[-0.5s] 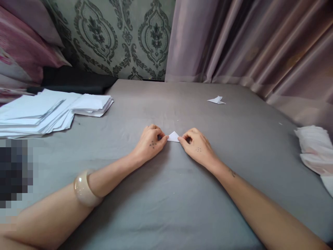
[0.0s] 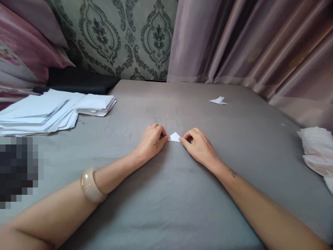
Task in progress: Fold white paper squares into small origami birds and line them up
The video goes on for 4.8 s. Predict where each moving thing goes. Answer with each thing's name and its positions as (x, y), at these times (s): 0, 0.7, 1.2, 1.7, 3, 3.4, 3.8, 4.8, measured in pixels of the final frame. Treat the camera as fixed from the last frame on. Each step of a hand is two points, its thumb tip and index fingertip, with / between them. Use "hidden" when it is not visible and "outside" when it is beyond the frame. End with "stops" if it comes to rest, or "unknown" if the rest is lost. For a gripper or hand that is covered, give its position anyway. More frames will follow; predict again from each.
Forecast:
white origami paper: (175, 138) (173, 136) (173, 137) (174, 137) (181, 132) (179, 134) (180, 135) (177, 139)
left hand: (167, 137)/(165, 138) (169, 146)/(169, 147) (162, 150)/(163, 154) (170, 138)/(166, 139) (176, 136)/(175, 131) (175, 138)/(177, 131) (175, 138)/(179, 132) (179, 137)/(179, 132)
right hand: (181, 138)/(184, 141) (178, 142)/(171, 141) (182, 145)/(171, 143) (188, 144)/(177, 144) (183, 139)/(185, 128) (184, 138)/(184, 129) (185, 137)/(184, 131) (181, 137)/(186, 128)

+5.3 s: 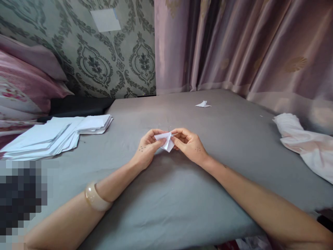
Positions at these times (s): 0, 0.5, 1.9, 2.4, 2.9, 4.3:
white origami paper: (165, 141) (158, 137) (162, 136) stops
left hand: (167, 139)/(165, 134) (160, 134)/(159, 131) (155, 133)/(151, 125) (159, 139)/(159, 133) (158, 147)/(166, 143) (163, 140)/(162, 139)
right hand: (171, 138)/(171, 135) (171, 140)/(167, 138) (175, 141)/(170, 137) (173, 144)/(171, 140) (174, 143)/(170, 139) (175, 142)/(174, 145)

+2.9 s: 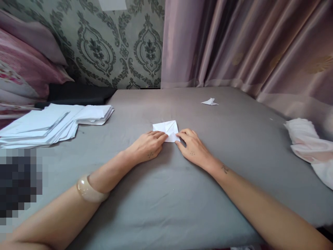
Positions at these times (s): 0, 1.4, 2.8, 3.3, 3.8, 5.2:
left hand: (160, 143)/(168, 140) (166, 137)/(165, 136) (158, 139)/(163, 139) (161, 138)/(166, 137) (166, 138)/(167, 138) (176, 152)/(180, 143)
right hand: (178, 141)/(174, 136) (178, 140)/(178, 143) (180, 143)/(170, 145) (180, 144)/(169, 144) (180, 144)/(168, 144) (184, 137)/(182, 140)

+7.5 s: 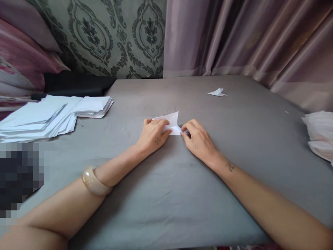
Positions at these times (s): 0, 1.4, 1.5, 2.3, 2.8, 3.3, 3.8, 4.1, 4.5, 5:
left hand: (169, 130)/(169, 126) (166, 127)/(165, 117) (168, 128)/(166, 122) (171, 137)/(177, 138) (174, 139)/(182, 137) (180, 142)/(185, 136) (160, 130)/(168, 117) (163, 129)/(167, 132) (166, 132)/(166, 137) (173, 136)/(171, 140)
right hand: (183, 133)/(181, 133) (186, 138)/(175, 136) (186, 138)/(175, 136) (190, 131)/(186, 128) (193, 130)/(190, 124) (187, 132)/(185, 127) (188, 135)/(181, 133) (192, 131)/(182, 125) (185, 133)/(177, 130) (183, 135)/(180, 136)

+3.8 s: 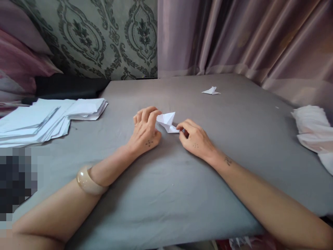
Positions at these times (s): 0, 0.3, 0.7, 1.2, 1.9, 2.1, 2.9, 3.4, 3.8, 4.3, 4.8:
left hand: (155, 129)/(162, 116) (157, 129)/(162, 132) (161, 131)/(161, 137) (168, 135)/(166, 139) (167, 131)/(163, 134) (167, 131)/(163, 134) (159, 127)/(160, 118) (165, 133)/(168, 135) (166, 135)/(171, 136) (164, 135)/(176, 134) (165, 135)/(174, 134)
right hand: (183, 133)/(176, 132) (186, 130)/(176, 124) (180, 132)/(172, 129) (178, 133)/(175, 134) (178, 130)/(176, 132) (181, 130)/(173, 131) (178, 136)/(167, 135) (181, 136)/(169, 135) (189, 132)/(181, 133) stops

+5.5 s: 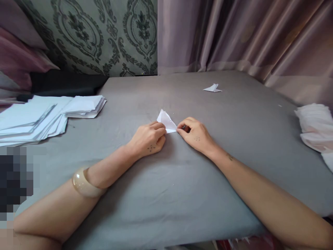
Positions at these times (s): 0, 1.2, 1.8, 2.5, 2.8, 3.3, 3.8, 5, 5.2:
white origami paper: (166, 122) (166, 122) (166, 122) (167, 122) (167, 122) (168, 122) (168, 121) (167, 117) (168, 115)
left hand: (162, 133)/(166, 135) (168, 131)/(167, 133) (165, 131)/(167, 123) (165, 128)/(163, 127) (167, 133)/(169, 135) (163, 137)/(172, 136) (166, 138)/(177, 135) (159, 117)/(158, 118) (160, 116)/(158, 118)
right hand: (179, 129)/(178, 131) (179, 131)/(177, 134) (180, 133)/(170, 136) (179, 135)/(168, 135) (182, 136)/(171, 137) (190, 129)/(183, 127) (188, 128)/(181, 128) (186, 128)/(184, 118) (189, 122)/(190, 115)

